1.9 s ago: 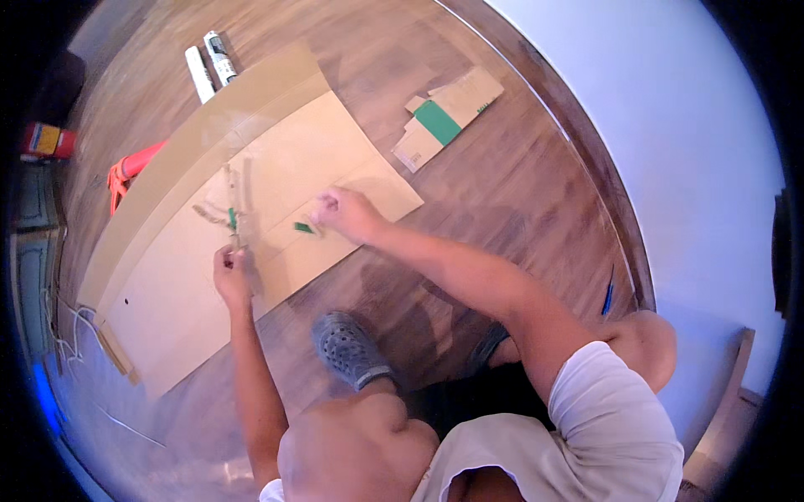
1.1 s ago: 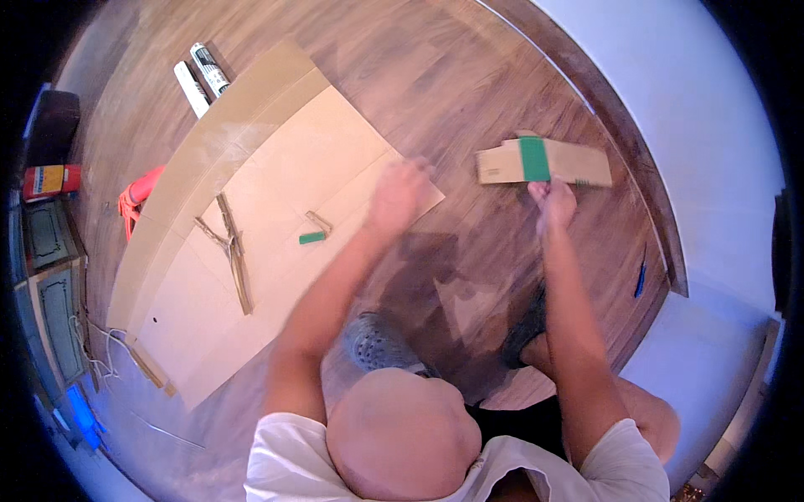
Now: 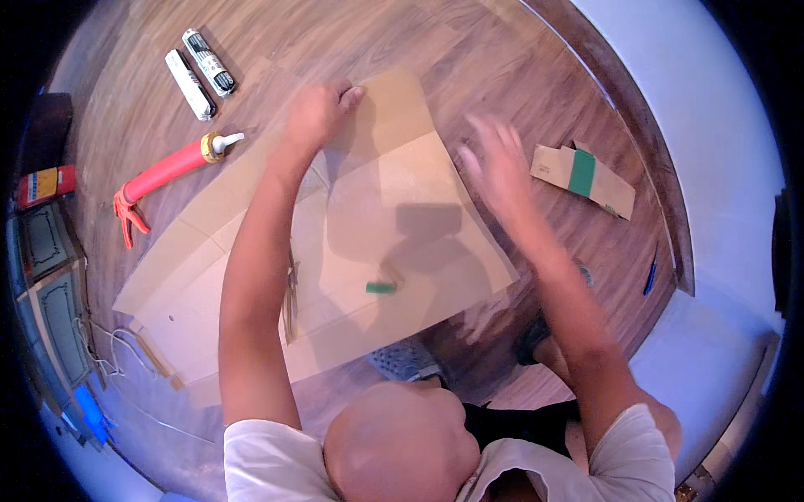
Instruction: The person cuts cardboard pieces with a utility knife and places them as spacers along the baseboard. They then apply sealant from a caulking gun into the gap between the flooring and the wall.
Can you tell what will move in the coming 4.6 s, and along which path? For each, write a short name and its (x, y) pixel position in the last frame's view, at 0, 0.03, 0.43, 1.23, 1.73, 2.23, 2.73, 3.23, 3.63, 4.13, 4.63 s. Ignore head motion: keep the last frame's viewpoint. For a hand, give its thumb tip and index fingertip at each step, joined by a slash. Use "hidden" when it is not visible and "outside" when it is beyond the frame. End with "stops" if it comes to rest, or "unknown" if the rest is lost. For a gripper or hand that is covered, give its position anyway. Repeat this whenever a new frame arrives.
large cardboard sheet: (333, 245) (332, 245) (338, 265) (326, 238) (308, 252) (294, 244) (326, 239) (328, 252) (324, 251) (264, 233) (249, 237)
blue utility knife: (649, 274) (649, 274) (649, 274) (649, 274) (649, 274) (649, 272) (590, 188) (403, 143) (389, 144) (450, 201) (485, 238)
left hand: (363, 92)/(347, 99) (364, 93)/(348, 100) (386, 105)/(368, 108) (326, 105)/(323, 93) (297, 135)/(296, 124) (277, 122)/(266, 119) (342, 114)/(330, 111) (357, 120)/(349, 119) (346, 113)/(338, 105) (211, 73)/(198, 64) unknown
right hand: (464, 147)/(472, 115) (445, 132)/(448, 99) (399, 114)/(408, 97) (572, 200)/(575, 189) (628, 294)/(631, 300) (629, 285)/(638, 284) (557, 213)/(559, 204) (403, 171)/(418, 161) (394, 172)/(407, 165) (429, 232)/(435, 227) (480, 254)/(486, 245)

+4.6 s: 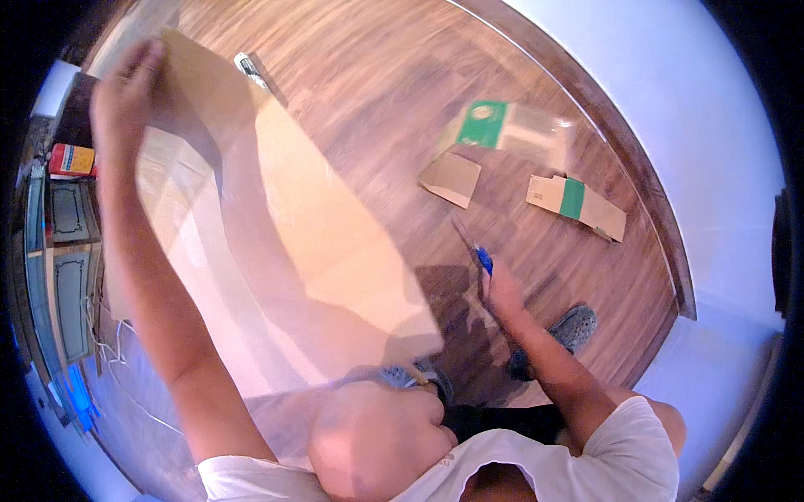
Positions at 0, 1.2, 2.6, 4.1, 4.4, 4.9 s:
large cardboard sheet: (270, 245) (522, 300) stops
blue utility knife: (480, 255) (484, 273) stops
cardboard strip with round green logo: (509, 132) (432, 167) (541, 296) (543, 299) (543, 296) (547, 307)
left hand: (143, 53)/(143, 46) (416, 247)/(395, 205) (507, 272)/(509, 267) (505, 265)/(520, 258) (512, 261)/(518, 255) (534, 280)/(542, 272)
right hand: (477, 274)/(483, 267) (549, 270)/(550, 266) (582, 313)/(579, 304) (565, 326)/(570, 315) (568, 325)/(572, 316) (567, 314)/(569, 306)

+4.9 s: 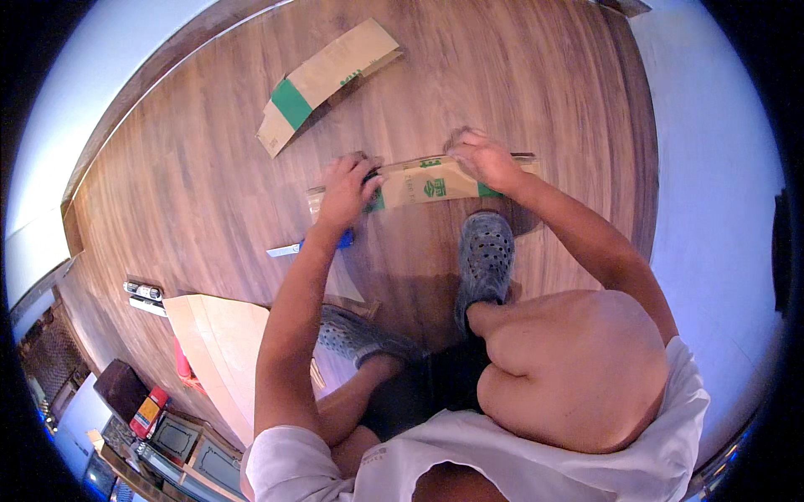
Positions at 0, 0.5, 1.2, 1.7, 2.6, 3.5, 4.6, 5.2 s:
blue utility knife: (301, 247) (301, 247) (301, 247) (301, 247) (300, 246) (374, 169) (377, 149) (467, 128)
cardboard strip with round green logo: (425, 183) (435, 193) (436, 195) (436, 199) (439, 168) (481, 161) (494, 144) (426, 134)
left hand: (377, 180)/(377, 164) (405, 193)/(410, 185) (403, 194)/(407, 181) (404, 193)/(404, 181) (224, 224)/(220, 219) (346, 175)/(343, 183) (366, 159)/(364, 158) (304, 185)/(311, 180)
right hand: (460, 161)/(453, 153) (476, 184)/(470, 173) (485, 180)/(478, 169) (490, 181)/(491, 172) (326, 250)/(319, 232) (392, 180)/(394, 163) (404, 162)/(411, 147) (489, 148)/(495, 131)

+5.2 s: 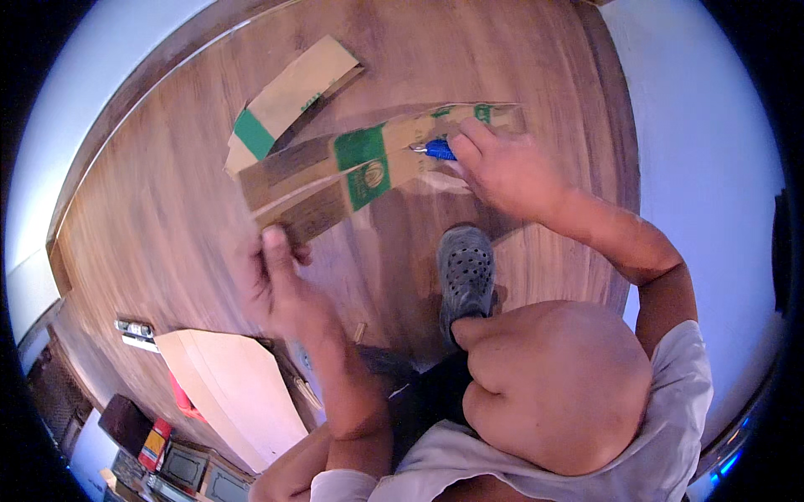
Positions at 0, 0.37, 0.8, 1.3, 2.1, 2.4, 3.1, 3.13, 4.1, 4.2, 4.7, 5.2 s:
blue utility knife: (435, 149) (488, 105) (575, 117) (525, 118) (545, 150) stops
cardboard strip with round green logo: (389, 163) (352, 163) (272, 209) (333, 202) stops
cardboard strip with green lettering: (339, 157) (283, 161) (154, 73) (154, 73) (195, 33) outside (420, 227) (421, 230) (450, 182) (450, 182) (439, 207) (389, 178)
left hand: (268, 231)/(275, 224) (156, 316)/(152, 300) (175, 296)/(178, 296) (237, 227)/(226, 237) (229, 74)/(225, 66) (252, 92)/(253, 83) (421, 193)/(428, 194) (423, 194)/(430, 196) (450, 171)/(439, 184) (449, 169)/(438, 182) (421, 147)/(431, 169) (335, 112)/(352, 109)
right hand: (460, 166)/(465, 147) (504, 126)/(509, 108) (580, 133)/(585, 124) (521, 140)/(526, 123) (415, 191)/(395, 178) (436, 155)/(430, 140) (460, 114)/(430, 120) (458, 115)/(428, 123) (446, 111)/(423, 132) (447, 107)/(425, 127) (421, 90)/(408, 110) (380, 184)/(387, 179)

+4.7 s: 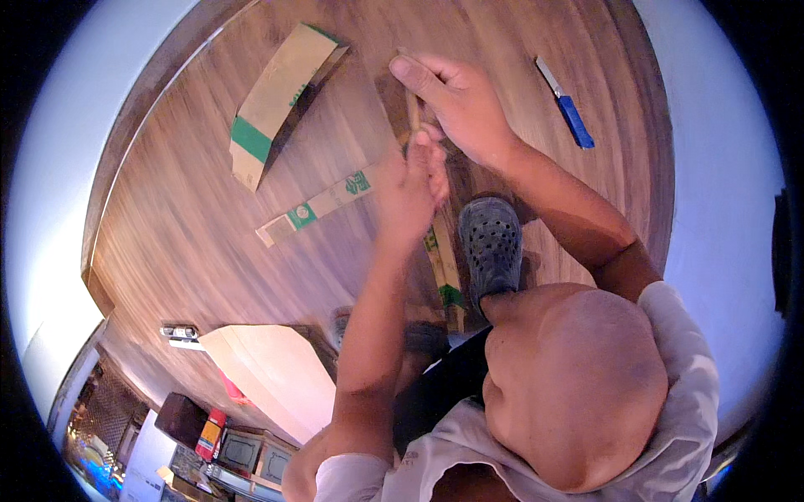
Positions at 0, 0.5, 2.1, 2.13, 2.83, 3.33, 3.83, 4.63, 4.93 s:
cardboard strip with green lettering: (427, 207) (360, 189) (340, 222) (342, 220) (357, 219) (346, 219) (338, 217) stops
left hand: (416, 127)/(434, 149) (313, 110)/(332, 101) (259, 170)/(266, 172) (261, 169)/(271, 168) (272, 172)/(290, 167) (249, 182)/(263, 177) (240, 184)/(254, 177) (301, 183)/(323, 179) (325, 196)/(349, 192)
right hand: (402, 66)/(397, 88) (380, 172)/(389, 165) (379, 201)/(391, 226) (380, 200)/(393, 225) (408, 208)/(408, 236) (428, 221)/(430, 246) (425, 221)/(425, 216) (432, 224)/(436, 241) (447, 234)/(442, 229)

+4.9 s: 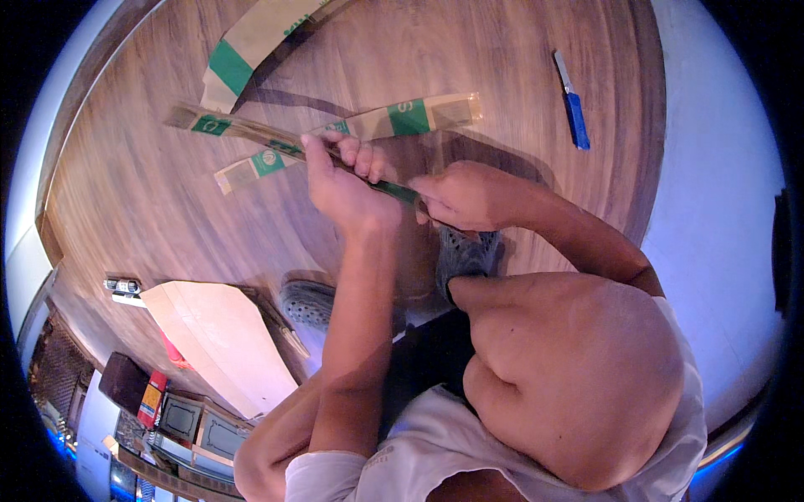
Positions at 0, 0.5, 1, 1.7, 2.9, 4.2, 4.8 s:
cardboard strip with green lettering: (320, 156) (312, 169) (297, 174) (316, 127) (418, 106) (450, 63) (426, 33)
left hand: (303, 138)/(332, 138) (253, 145)/(291, 135) (244, 149)/(286, 134) (314, 125)/(342, 114) (419, 131)/(410, 125) (444, 70)/(445, 83) (464, 23)/(462, 20)
right hand: (430, 203)/(424, 197) (425, 188)/(404, 217) (422, 197)/(422, 218) (408, 203)/(418, 200) (440, 70)/(431, 78) (465, 41)/(462, 61) outside

